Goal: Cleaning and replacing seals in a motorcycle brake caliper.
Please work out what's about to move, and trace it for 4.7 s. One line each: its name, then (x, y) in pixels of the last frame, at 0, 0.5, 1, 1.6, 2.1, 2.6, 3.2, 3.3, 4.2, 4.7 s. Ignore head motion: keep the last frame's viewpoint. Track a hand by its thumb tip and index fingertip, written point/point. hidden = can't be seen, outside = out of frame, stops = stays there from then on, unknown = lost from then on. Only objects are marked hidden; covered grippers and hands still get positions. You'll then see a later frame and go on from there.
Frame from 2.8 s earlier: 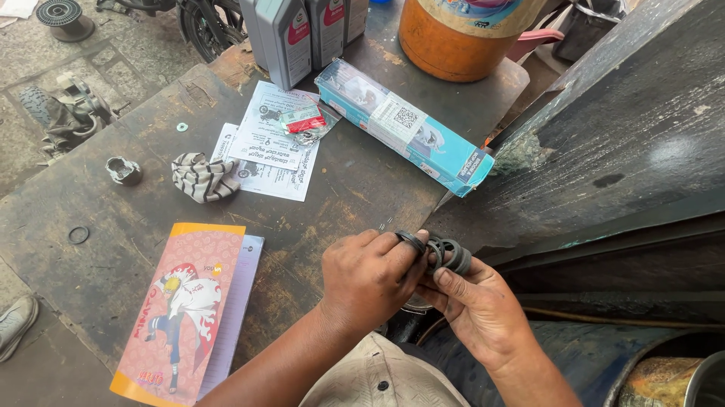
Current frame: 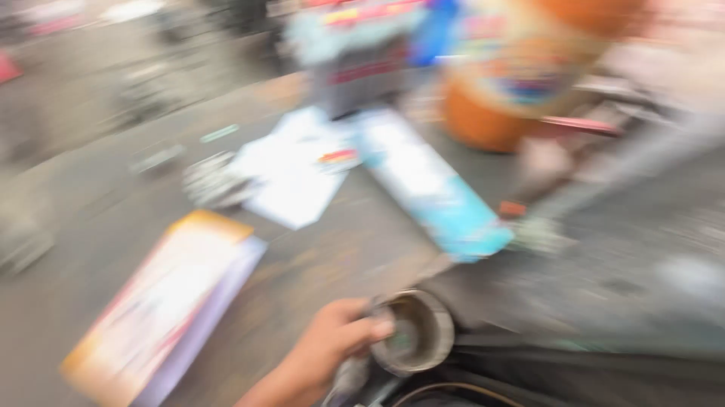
thick black rubber ring: (88, 211) (88, 211) (88, 211) (88, 211) (155, 190) hidden hidden hidden hidden hidden
white cloth with black stripes: (217, 181) (217, 181) (217, 181) (217, 181) (217, 181) (351, 143) (100, 280) (71, 276) outside outside
left hand: (376, 326)/(377, 331) outside outside outside unknown

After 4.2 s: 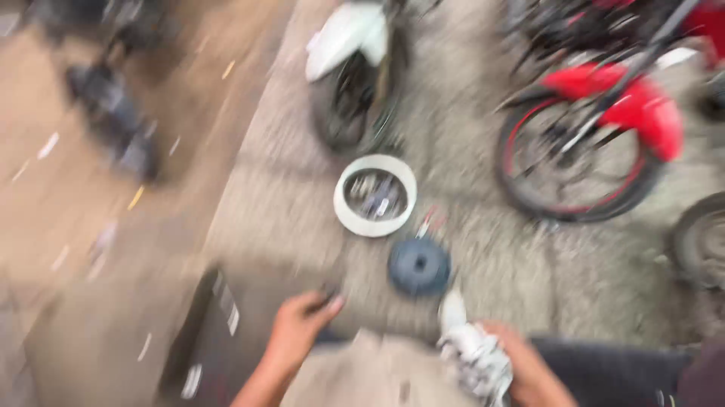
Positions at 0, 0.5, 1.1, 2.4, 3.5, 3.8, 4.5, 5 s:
bunch of black rubber seals: (328, 296) (365, 124) (385, 90) (406, 49) (417, 96) stops
white cloth with black stripes: (476, 362) (461, 178) (454, 150) (410, 127) stops
metal brake caliper body: hidden (399, 151) (399, 151) (399, 151) (396, 161) (384, 153) (318, 165) (352, 192)
left hand: (337, 299)/(333, 303) (348, 180)/(348, 185) (386, 152)/(382, 153) (398, 104)/(398, 106) (393, 116)/(402, 105) (400, 108)/(398, 91) (362, 90)/(357, 99) (382, 119)/(371, 111)
right hand: (477, 338)/(460, 337) (471, 160)/(460, 160) (447, 137)/(450, 139) (406, 107)/(401, 109) (417, 142)/(416, 143) (418, 140)/(417, 142) (423, 146)/(423, 146) (395, 142)/(395, 133)

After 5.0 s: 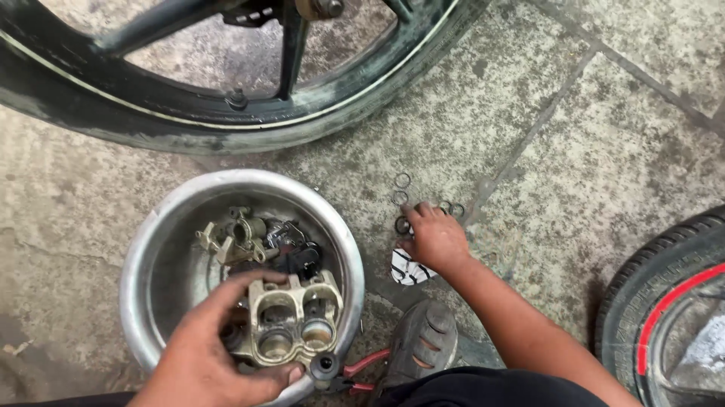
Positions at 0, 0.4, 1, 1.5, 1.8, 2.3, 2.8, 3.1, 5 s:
thick black rubber ring: (403, 225) (413, 212) hidden hidden hidden outside outside hidden hidden
white cloth with black stripes: (410, 266) (410, 266) (410, 266) (410, 266) (410, 266) (410, 266) (410, 266) (410, 266) (462, 224)
metal brake caliper body: (292, 322) (257, 285) hidden hidden hidden hidden hidden hidden hidden
left hand: (296, 374)/(282, 278) (259, 348)/(242, 246) unknown
right hand: (398, 242)/(404, 205) (414, 230)/(419, 200) unknown

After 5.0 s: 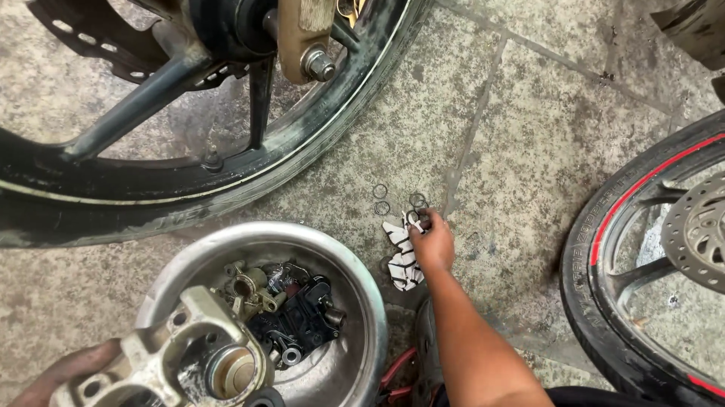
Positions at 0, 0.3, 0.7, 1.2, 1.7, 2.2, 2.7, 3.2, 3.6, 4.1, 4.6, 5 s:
white cloth with black stripes: (402, 258) (400, 272) (395, 275) (400, 276) (419, 298) stops
thin black rubber seal: hidden hidden hidden (401, 202) (406, 204) (484, 245) hidden hidden hidden hidden hidden hidden
right hand: (412, 231)/(424, 215) (410, 244)/(420, 235) (393, 240)/(401, 233) (407, 237)/(410, 237) (403, 217)/(406, 211) (534, 324)/(512, 267) unknown

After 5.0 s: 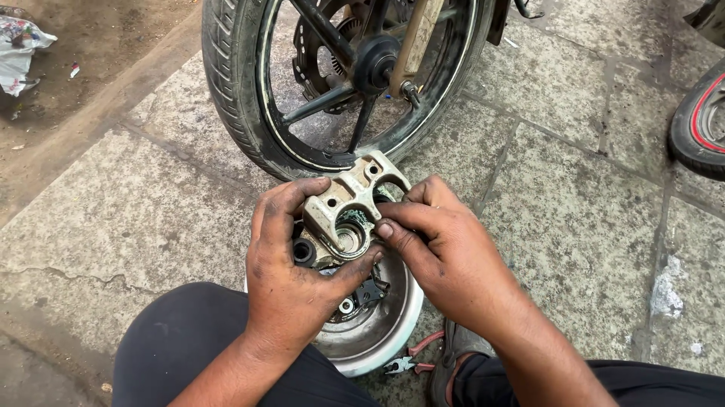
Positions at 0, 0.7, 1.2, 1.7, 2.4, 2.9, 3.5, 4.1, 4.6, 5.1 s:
metal brake caliper body: (353, 209) (351, 211) (346, 212) (355, 215) (358, 227) (371, 232) (378, 238) (374, 235) (378, 244) (374, 245)
thin black rubber seal: hidden (376, 207) (375, 213) hidden hidden hidden hidden (399, 239) hidden hidden
left hand: (376, 253)/(323, 186) (371, 250)/(320, 186) (372, 250)/(319, 187) (376, 254)/(329, 191) (374, 268)/(324, 208) (391, 273)/(341, 207) (392, 280)/(347, 217) (393, 281)/(344, 204) (391, 296)/(352, 204) (386, 297)/(350, 205)
right hand: (382, 229)/(379, 213) (376, 232)/(369, 217) (392, 226)/(392, 200) (391, 225)/(389, 206) (404, 236)/(402, 221) (430, 254)/(410, 239) (431, 265)/(416, 245) (446, 251)/(432, 227) (436, 283)/(413, 260) (445, 295)/(404, 258)

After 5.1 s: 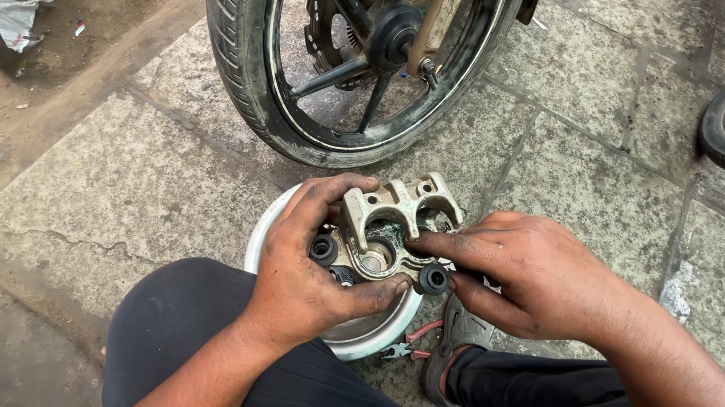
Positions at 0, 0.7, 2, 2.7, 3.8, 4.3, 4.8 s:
metal brake caliper body: (394, 228) (421, 233) (402, 230) (400, 228) (379, 240) (390, 258) (388, 275)
thin black rubber seal: hidden hidden hidden hidden (409, 246) (425, 278) (416, 297)
left hand: (402, 285)/(371, 184) (406, 286)/(405, 206) (410, 286)/(382, 183) (413, 286)/(381, 186) (384, 287)/(349, 191) (384, 328)/(336, 174) (324, 336)/(349, 195)
right hand: (461, 286)/(420, 244) (433, 312)/(437, 295) (428, 301)/(413, 259) (428, 306)/(407, 239) (406, 300)/(413, 292) (480, 260)/(483, 256) (625, 212)/(611, 214)

